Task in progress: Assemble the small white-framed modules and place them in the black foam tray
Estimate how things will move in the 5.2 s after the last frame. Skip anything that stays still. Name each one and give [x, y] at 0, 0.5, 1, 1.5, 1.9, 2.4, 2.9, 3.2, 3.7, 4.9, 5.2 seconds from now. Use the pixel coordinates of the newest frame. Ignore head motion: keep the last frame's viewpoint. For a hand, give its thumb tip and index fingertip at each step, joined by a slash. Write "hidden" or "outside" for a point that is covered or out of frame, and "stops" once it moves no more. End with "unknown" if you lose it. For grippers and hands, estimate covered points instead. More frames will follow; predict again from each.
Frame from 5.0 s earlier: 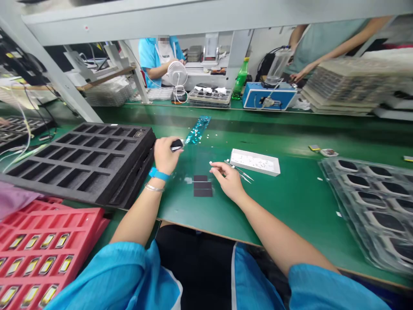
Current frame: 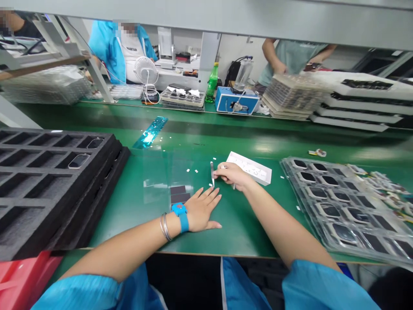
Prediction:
white-framed module with yellow battery: [221, 169] [211, 168] [261, 169] [258, 172] [230, 179] [230, 173] [203, 175] [195, 179] [190, 179] stops
metal tweezers: [212, 174] [208, 176] [253, 168] [253, 171] [245, 174] [235, 177] [225, 180] stops
clear sheet with black adhesive pads: [180, 195] [180, 195] [180, 195] [180, 195] [183, 202] [181, 209] [187, 204] stops
left hand: [223, 228]/[222, 197] [223, 229]/[221, 198] [221, 170]/[223, 158] [199, 161]/[198, 152] [192, 195]/[187, 176] [190, 202]/[187, 179] [195, 187]/[195, 167] [194, 179]/[199, 169] [191, 182]/[195, 167] [197, 192]/[187, 177] [196, 191]/[186, 177]
right hand: [213, 174]/[218, 175] [207, 174]/[209, 172] [254, 170]/[260, 170] [248, 171]/[252, 169] [227, 184]/[225, 178] [225, 177]/[228, 173] [194, 179]/[195, 169] [191, 187]/[192, 165] [196, 178]/[194, 168] [192, 178]/[191, 181] [192, 176]/[192, 180]

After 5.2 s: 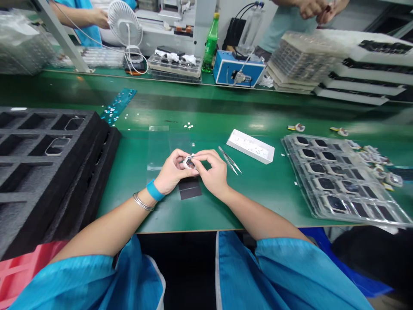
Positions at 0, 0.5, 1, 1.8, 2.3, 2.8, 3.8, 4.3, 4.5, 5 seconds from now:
shallow white box of small parts: [250, 146] [250, 146] [250, 145] [237, 157] stops
left hand: [200, 174]/[187, 158] [198, 174]/[189, 157] [190, 158]/[186, 147] [192, 169]/[181, 150] [195, 172]/[180, 150] [187, 163]/[181, 147] [193, 168]/[187, 152] [191, 170]/[193, 157] [192, 171]/[195, 160] [189, 165]/[188, 152]
right hand: [194, 158]/[193, 162] [193, 159]/[194, 163] [236, 143]/[241, 132] [191, 164]/[188, 164] [192, 164]/[189, 166] [227, 149]/[224, 151] [196, 161]/[193, 165] [191, 163]/[190, 164] [191, 162]/[190, 164] [195, 162]/[193, 162]

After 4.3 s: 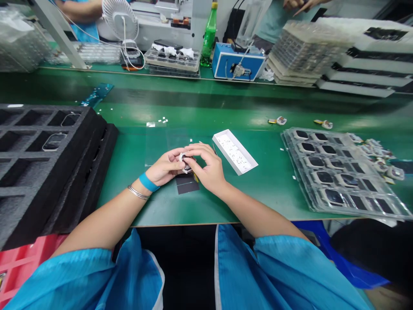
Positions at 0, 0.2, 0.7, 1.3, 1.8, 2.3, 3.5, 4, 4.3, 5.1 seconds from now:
left hand: [187, 165]/[190, 152] [187, 166]/[191, 155] [184, 160]/[184, 147] [186, 159]/[184, 146] [185, 158]/[185, 149] [190, 163]/[191, 159] [182, 156]/[182, 152] [186, 160]/[187, 156] stops
right hand: [187, 157]/[186, 159] [187, 157]/[187, 159] [191, 156]/[190, 157] [190, 154]/[190, 152] [196, 156]/[195, 144] [190, 156]/[188, 150] [191, 167]/[190, 169] [186, 164]/[190, 164] [185, 165]/[191, 162] [185, 163]/[193, 157]

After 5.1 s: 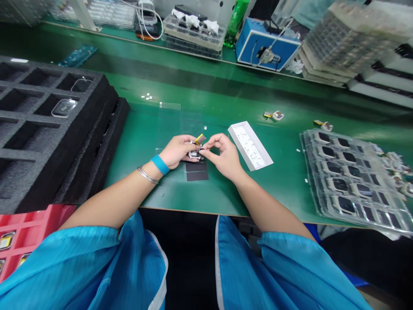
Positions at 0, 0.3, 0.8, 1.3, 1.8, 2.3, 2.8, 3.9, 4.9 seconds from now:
white-framed module with yellow battery: [196, 153] [195, 153] [194, 154] [200, 151] [198, 149] [199, 143] [195, 143] hidden [41, 137]
white-framed module with yellow battery: [277, 115] [277, 115] [277, 115] [277, 115] [277, 115] [277, 115] [277, 115] [257, 106] [219, 128]
left hand: [201, 147]/[201, 144] [201, 148]/[201, 144] [200, 147]/[200, 144] [204, 153]/[205, 144] [199, 148]/[205, 141] [203, 145]/[203, 136] [206, 143]/[206, 136] [102, 137]/[96, 123] [206, 148]/[204, 127]
right hand: [200, 150]/[209, 144] [199, 152]/[207, 146] [198, 154]/[203, 151] [204, 142]/[203, 143] [201, 147]/[196, 149] [199, 149]/[198, 136] [194, 150]/[195, 134] [248, 103]/[255, 100] [204, 144]/[203, 142]

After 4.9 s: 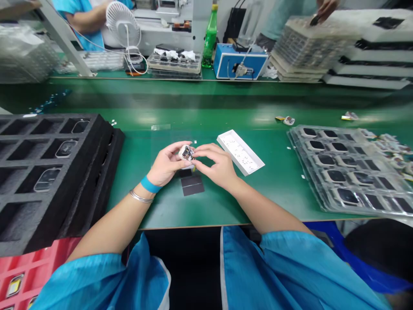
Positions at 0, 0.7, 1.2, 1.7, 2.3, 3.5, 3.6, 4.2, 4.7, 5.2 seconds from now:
white-framed module with yellow battery: [187, 153] [195, 154] [198, 156] [193, 154] [194, 154] [185, 157] [185, 157] [182, 155] [192, 166] [173, 165]
left hand: [193, 163]/[191, 144] [198, 171]/[187, 150] [197, 170]/[189, 150] [193, 164]/[187, 145] [192, 161]/[187, 144] [193, 162]/[189, 148] [193, 162]/[189, 148] [185, 157]/[184, 143] [196, 165]/[197, 156] [185, 157]/[185, 154]
right hand: [193, 160]/[191, 158] [193, 161]/[192, 163] [194, 160]/[194, 164] [200, 155]/[200, 155] [202, 152]/[199, 155] [197, 156]/[194, 160] [195, 156]/[194, 161] [197, 157]/[196, 146] [196, 155]/[193, 152] [192, 166]/[191, 167]

